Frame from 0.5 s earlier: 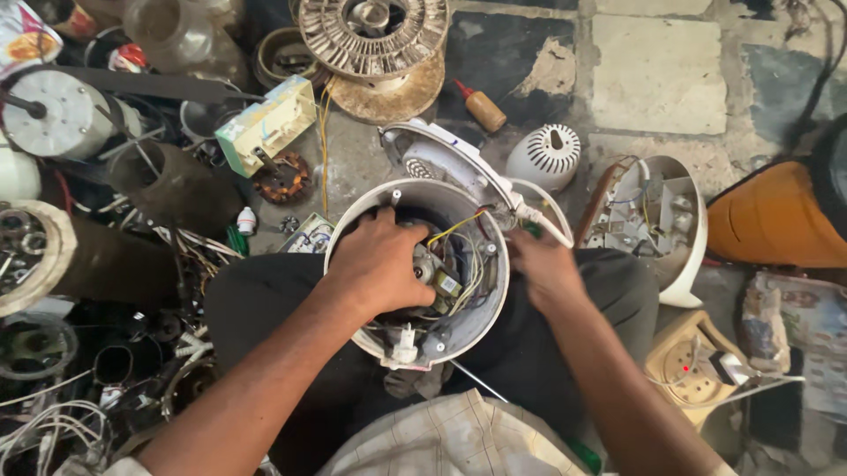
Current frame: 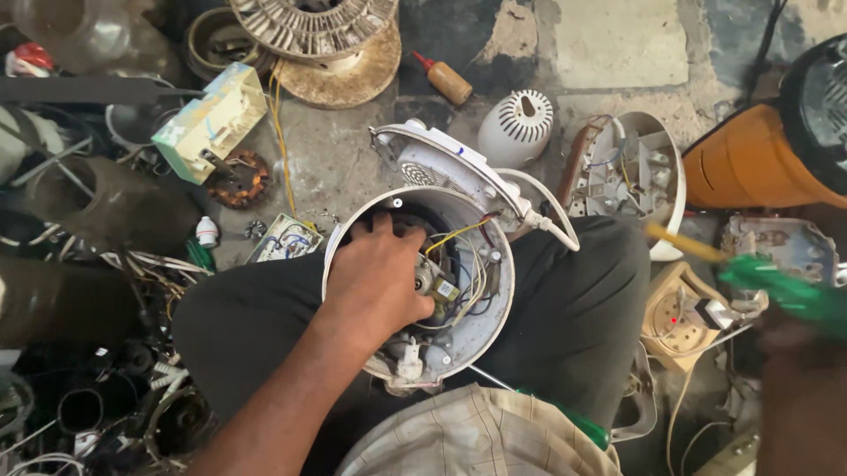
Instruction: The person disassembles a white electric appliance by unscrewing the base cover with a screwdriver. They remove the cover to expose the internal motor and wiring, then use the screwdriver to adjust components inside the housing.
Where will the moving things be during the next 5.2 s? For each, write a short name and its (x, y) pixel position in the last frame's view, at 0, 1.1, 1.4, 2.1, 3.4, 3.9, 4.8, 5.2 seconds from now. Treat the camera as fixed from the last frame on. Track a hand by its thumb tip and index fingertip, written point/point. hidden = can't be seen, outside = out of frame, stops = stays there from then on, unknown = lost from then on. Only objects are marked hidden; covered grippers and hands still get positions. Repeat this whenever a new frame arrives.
green-handled screwdriver with yellow shaft: (754, 272) (450, 234) (442, 242) (457, 235) (455, 243) (436, 248) (439, 244) (445, 236)
right hand: (692, 309)/(716, 282) (447, 259)/(463, 224) (434, 274)/(443, 240) (448, 260)/(465, 227) (457, 274)/(473, 238) (434, 294)/(442, 259) (435, 290)/(447, 255) (439, 270)/(456, 235)

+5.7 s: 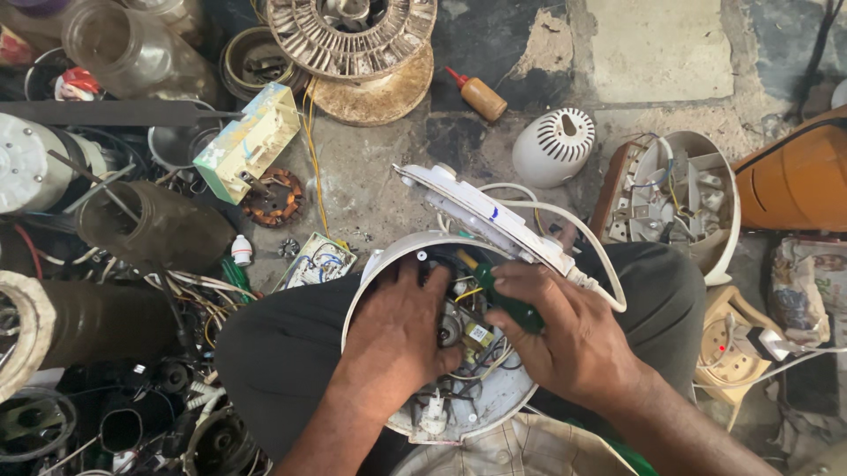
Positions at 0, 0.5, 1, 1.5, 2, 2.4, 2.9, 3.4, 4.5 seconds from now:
round white appliance housing with motor and wired cover: (443, 336) (445, 336) (466, 333) (468, 346) (451, 341) (448, 345) (427, 340) (423, 335) (422, 319)
green-handled screwdriver with yellow shaft: (492, 282) (497, 278) (531, 286) (539, 299) (520, 289) (512, 297) (691, 374) (554, 329) (525, 316)
left hand: (457, 358)/(442, 282) (458, 356)/(447, 287) (479, 355)/(472, 279) (479, 366)/(473, 272) (466, 361)/(450, 291) (461, 363)/(447, 285) (444, 350)/(417, 270) (439, 351)/(412, 272) (452, 346)/(429, 262)
right hand: (492, 322)/(508, 286) (501, 316)/(514, 281) (532, 316)/(543, 284) (533, 335)/(552, 301) (529, 330)/(538, 297) (522, 337)/(531, 305) (819, 351)/(778, 331) (529, 262)/(513, 256) (484, 247)/(466, 242)

